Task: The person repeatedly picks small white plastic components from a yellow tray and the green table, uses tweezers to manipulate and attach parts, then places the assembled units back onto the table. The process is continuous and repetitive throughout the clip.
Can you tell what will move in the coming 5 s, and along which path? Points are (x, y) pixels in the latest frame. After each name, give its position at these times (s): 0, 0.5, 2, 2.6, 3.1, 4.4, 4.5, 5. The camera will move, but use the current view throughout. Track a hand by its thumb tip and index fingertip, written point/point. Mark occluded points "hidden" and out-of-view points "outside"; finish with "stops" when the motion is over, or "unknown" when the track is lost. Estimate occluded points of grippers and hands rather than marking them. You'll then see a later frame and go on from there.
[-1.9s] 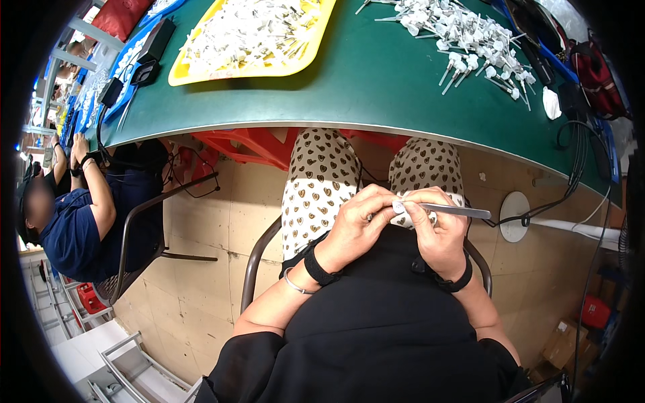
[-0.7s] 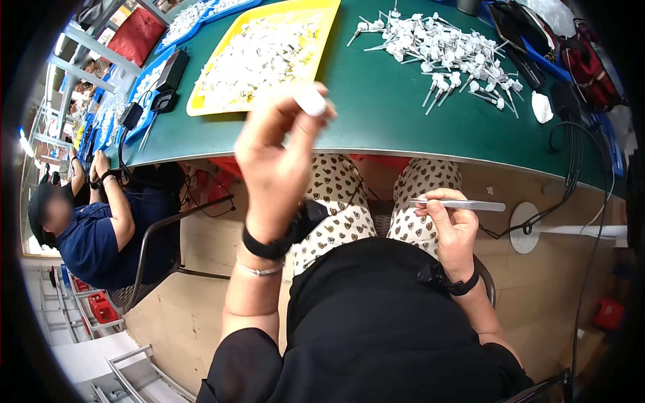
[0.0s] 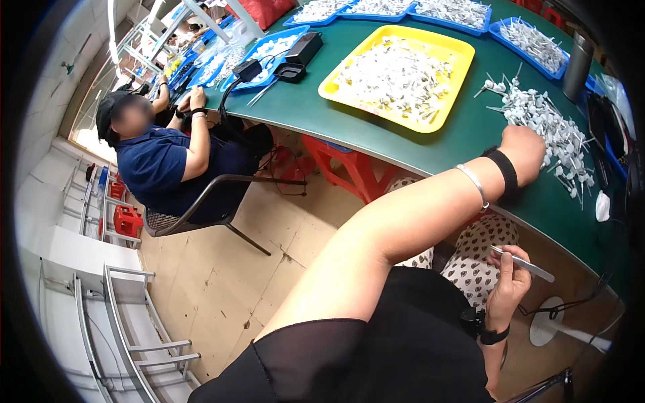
metal tweezers: (524, 264) (519, 265) (503, 268) (501, 271) (502, 268) (502, 266) (503, 267) (497, 274)
white plastic component with stem: (516, 172) (493, 190) (459, 259) stops
left hand: (527, 163)/(526, 159) (489, 202)/(493, 198) (457, 263)/(465, 256) stops
right hand: (506, 253)/(504, 247) (500, 256)/(500, 248) (475, 257)/(474, 253) (471, 258)/(472, 253) stops

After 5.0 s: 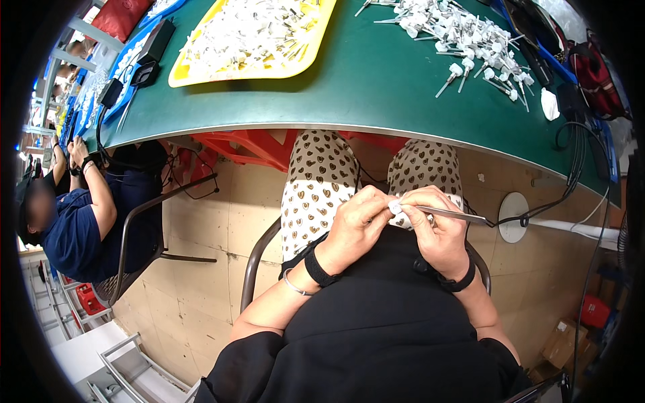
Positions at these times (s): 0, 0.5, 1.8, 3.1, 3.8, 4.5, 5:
metal tweezers: (446, 213) (453, 208) (442, 217) (452, 200) (471, 198) (473, 202) (456, 208)
white plastic component with stem: (455, 72) (455, 72) (455, 72) (455, 72) (434, 121) (404, 182) (401, 204)
left hand: (391, 210)/(397, 202) (394, 211)/(397, 202) (394, 213)/(401, 204) (394, 206)/(401, 196) (450, 83)/(435, 62) (401, 196)/(405, 185) (397, 212)/(404, 201)
right hand: (406, 205)/(405, 201) (411, 205)/(412, 197) (401, 209)/(402, 206) (417, 201)/(416, 192) (437, 195)/(436, 184) (442, 197)/(440, 184) (417, 206)/(416, 194)

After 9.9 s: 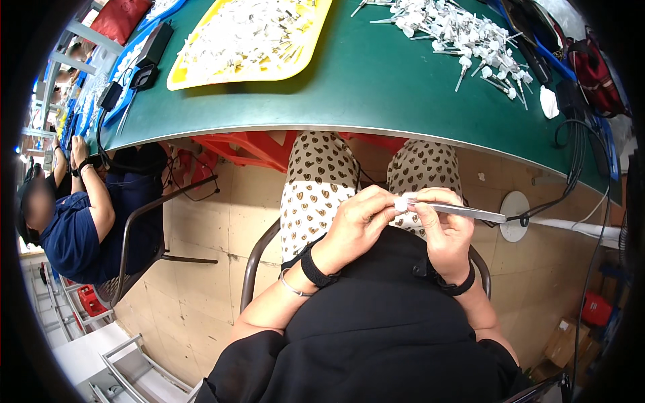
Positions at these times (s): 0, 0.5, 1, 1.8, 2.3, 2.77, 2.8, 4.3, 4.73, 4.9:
metal tweezers: (459, 211) (453, 208) (454, 207) (460, 200) (461, 197) (465, 193) (466, 193) (460, 194) stops
yellow tray of white components: (253, 33) (253, 33) (253, 33) (253, 33) (253, 33) (254, 21) (251, 22) (256, 51) (266, 46) (266, 51)
white plastic component with stem: (401, 204) (399, 206) (399, 206) (395, 200) (290, 28) hidden hidden hidden hidden hidden
left hand: (395, 211)/(400, 202) (395, 212)/(399, 202) (395, 212)/(399, 202) (391, 207)/(399, 198) (296, 54)/(292, 37) (299, 71)/(292, 59) (293, 73)/(288, 61) (256, 80)/(256, 110) (273, 104)/(264, 93) (303, 117)/(289, 100)
right hand: (415, 205)/(416, 197) (411, 204)/(411, 197) (412, 203)/(411, 199) (423, 200)/(421, 191) (430, 195)/(425, 188) (435, 192)/(432, 184) (435, 192)/(432, 184) (427, 194)/(424, 188) unknown

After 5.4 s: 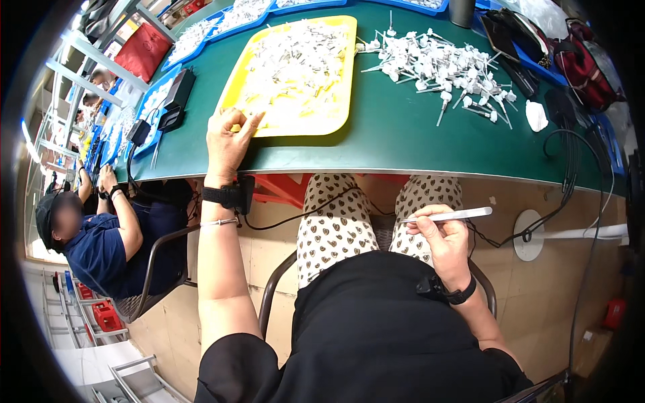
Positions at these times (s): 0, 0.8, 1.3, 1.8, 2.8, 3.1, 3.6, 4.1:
metal tweezers: (450, 216) (459, 212) (468, 212) (450, 226) stops
white plastic component with stem: (445, 98) (445, 99) (407, 174) (396, 225) (397, 231) stops
left hand: (259, 117)/(246, 128) (444, 115)/(428, 107) (407, 185)/(413, 178) (397, 234)/(401, 227) stops
right hand: (420, 218)/(416, 215) (427, 211)/(423, 208) (440, 209)/(435, 203) (415, 226)/(413, 219) stops

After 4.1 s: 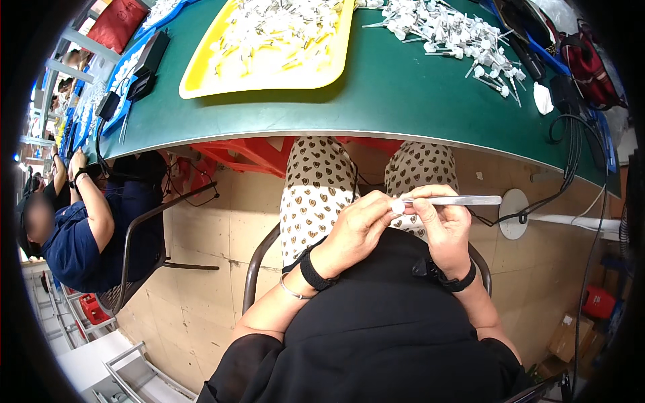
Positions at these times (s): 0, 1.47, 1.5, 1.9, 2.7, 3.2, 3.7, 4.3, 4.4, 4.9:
metal tweezers: (455, 200) (453, 207) (452, 208) (451, 204) (452, 209) (454, 209) (451, 213) (457, 200) stops

